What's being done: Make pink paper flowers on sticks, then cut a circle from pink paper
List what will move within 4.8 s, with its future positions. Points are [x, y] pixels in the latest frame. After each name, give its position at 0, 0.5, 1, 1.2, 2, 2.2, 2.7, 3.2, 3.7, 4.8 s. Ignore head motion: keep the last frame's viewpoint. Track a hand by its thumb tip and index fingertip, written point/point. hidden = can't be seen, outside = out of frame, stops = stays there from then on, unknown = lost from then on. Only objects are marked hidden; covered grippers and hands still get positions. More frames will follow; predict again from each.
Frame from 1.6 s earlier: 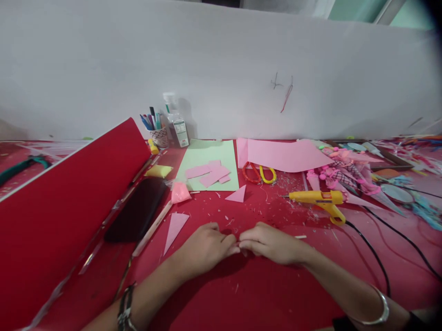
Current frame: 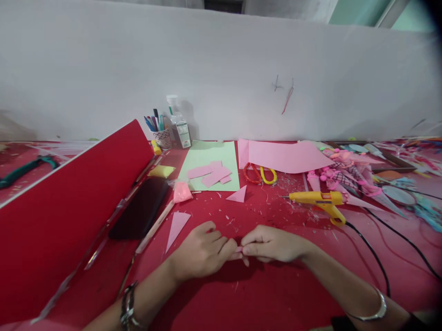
thin wooden stick: [264, 232] [263, 229] [269, 212] [267, 212] [263, 207] [264, 206] [260, 205] [253, 201] [246, 210] [255, 214]
pink paper triangle petals: [239, 251] [226, 227] [222, 220] [222, 216] [220, 224] stops
pink paper triangle petals: [239, 195] [239, 195] [239, 195] [239, 195] [231, 198] [229, 197] [225, 193] [223, 185] [219, 228] [223, 218]
left hand: [238, 250]/[225, 251] [228, 230]/[225, 228] [219, 222]/[224, 218] [222, 219]/[225, 218] [217, 211]/[219, 217] [211, 206]/[217, 210] [210, 206]/[216, 209] [212, 207]/[216, 209] [221, 217]/[220, 228] [223, 218]/[222, 223]
right hand: [241, 252]/[247, 269] [240, 234]/[233, 222] [251, 212]/[244, 207] [250, 210]/[243, 203] [238, 202]/[238, 194] [239, 200]/[239, 195] [235, 198]/[236, 191] [230, 193]/[231, 198] [228, 217]/[222, 214] [235, 227]/[232, 212]

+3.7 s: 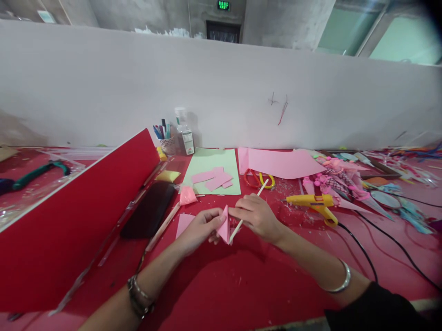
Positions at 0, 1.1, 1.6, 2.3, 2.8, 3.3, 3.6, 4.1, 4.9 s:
thin wooden stick: [249, 210] [256, 215] [254, 217] [253, 218] [254, 218] [254, 218] [255, 218] [260, 216] [258, 221]
pink paper triangle petals: [224, 225] [228, 217] [231, 217] [230, 217] [227, 216] [228, 216] [229, 215] [226, 214] [225, 220]
left hand: [226, 215]/[224, 226] [227, 217]/[226, 222] [231, 222]/[228, 225] [232, 232]/[228, 221] [225, 213]/[220, 224] [229, 217]/[224, 228] [232, 222]/[226, 235] [231, 218]/[228, 231] [233, 224]/[231, 241]
right hand: [233, 215]/[227, 214] [238, 226]/[235, 213] [241, 221]/[245, 226] [243, 221]/[245, 228] [239, 224]/[242, 225] [236, 226]/[242, 226] [237, 225]/[243, 226] [237, 225]/[239, 221] [235, 233]/[238, 228]

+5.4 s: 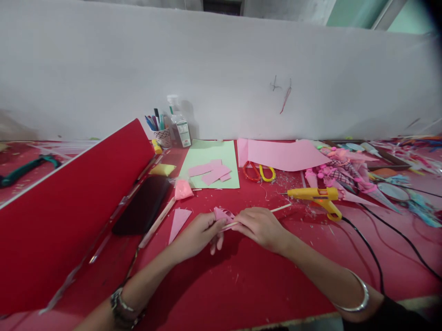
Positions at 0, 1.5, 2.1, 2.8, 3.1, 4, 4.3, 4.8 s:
thin wooden stick: [256, 217] [252, 224] [257, 220] [261, 234] [256, 218] [257, 219] [256, 224] [256, 218]
pink paper triangle petals: [220, 217] [225, 233] [221, 221] [231, 242] [225, 224] [226, 225] [227, 230] [228, 224]
left hand: [229, 220]/[223, 241] [231, 236]/[222, 235] [229, 220]/[220, 251] [235, 241]/[223, 242] [226, 220]/[223, 243] [229, 223]/[223, 244] [230, 231]/[221, 240] [230, 225]/[220, 244]
right hand: [233, 226]/[238, 227] [233, 233]/[237, 239] [232, 228]/[235, 226] [238, 237]/[246, 252] [233, 227]/[233, 227] [234, 229]/[234, 227] [233, 231]/[235, 233] [232, 227]/[231, 225]

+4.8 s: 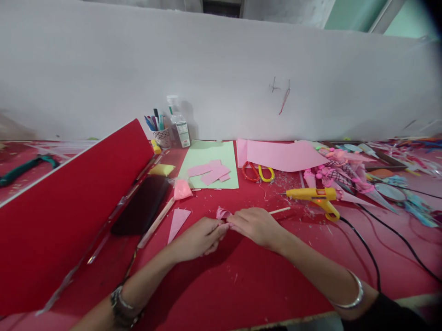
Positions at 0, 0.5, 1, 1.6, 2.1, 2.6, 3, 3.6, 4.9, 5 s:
thin wooden stick: [256, 218] [260, 231] [259, 227] [259, 222] [261, 229] [260, 227] [263, 207] [258, 219] stops
pink paper triangle petals: [227, 224] [231, 234] [230, 231] [229, 230] [231, 233] [231, 231] [215, 212] [231, 221] [228, 215] [227, 216]
left hand: [229, 225]/[220, 244] [230, 235]/[219, 237] [230, 232]/[216, 235] [229, 231]/[214, 237] [231, 235]/[217, 236] [229, 233]/[215, 234] [219, 215]/[207, 222] [234, 229]/[235, 227] [229, 221]/[235, 211] [228, 222]/[234, 211]
right hand: [232, 228]/[231, 226] [234, 235]/[242, 242] [234, 233]/[239, 243] [234, 230]/[240, 230] [235, 235]/[242, 237] [237, 236]/[240, 236] [247, 206]/[244, 200] [236, 221]/[232, 216] [236, 220]/[231, 221] [236, 221]/[231, 221]

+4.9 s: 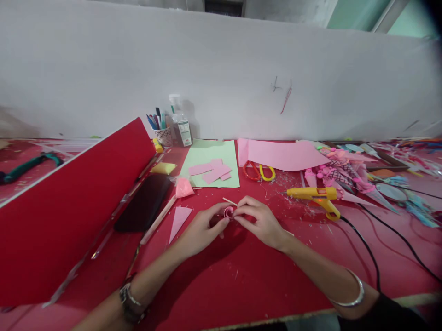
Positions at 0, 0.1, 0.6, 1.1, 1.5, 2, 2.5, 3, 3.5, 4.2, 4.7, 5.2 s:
left hand: [230, 219]/[235, 209] [229, 219]/[235, 209] [229, 219]/[236, 213] [226, 217]/[236, 213] [230, 226]/[234, 210] [230, 225]/[231, 221] [231, 226]/[235, 215] [229, 221]/[225, 230] [230, 224]/[234, 213] [227, 219]/[233, 216] [219, 213]/[223, 211] [211, 203]/[216, 204]
right hand: [237, 218]/[231, 218] [236, 218]/[232, 219] [236, 219]/[233, 220] [236, 221]/[229, 222] [239, 218]/[235, 219] [240, 219]/[234, 220] [237, 220]/[235, 222] [238, 221]/[234, 222] [236, 221]/[237, 225] [237, 222]/[235, 224] [235, 227]/[233, 231] [237, 221]/[234, 223]

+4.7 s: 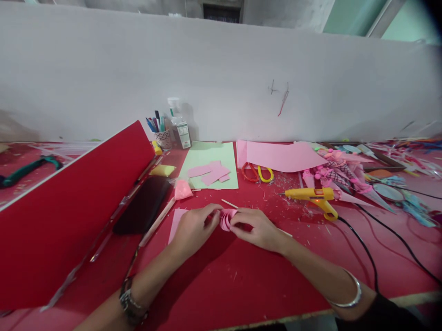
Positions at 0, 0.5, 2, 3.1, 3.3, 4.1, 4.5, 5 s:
pink paper triangle petals: hidden [222, 215] [222, 215] [227, 210] [226, 211] [228, 219] stops
pink paper triangle petals: [228, 219] [229, 213] [232, 203] [240, 194] stops
left hand: [217, 214]/[221, 212] [210, 205]/[215, 205] [217, 211]/[217, 200] [218, 213]/[222, 212] [221, 212]/[220, 215] [220, 219]/[227, 211] [220, 219]/[227, 210] [220, 220]/[228, 206]
right hand: [234, 229]/[231, 232] [236, 222]/[232, 224] [241, 208]/[239, 209] [234, 216]/[232, 214] stops

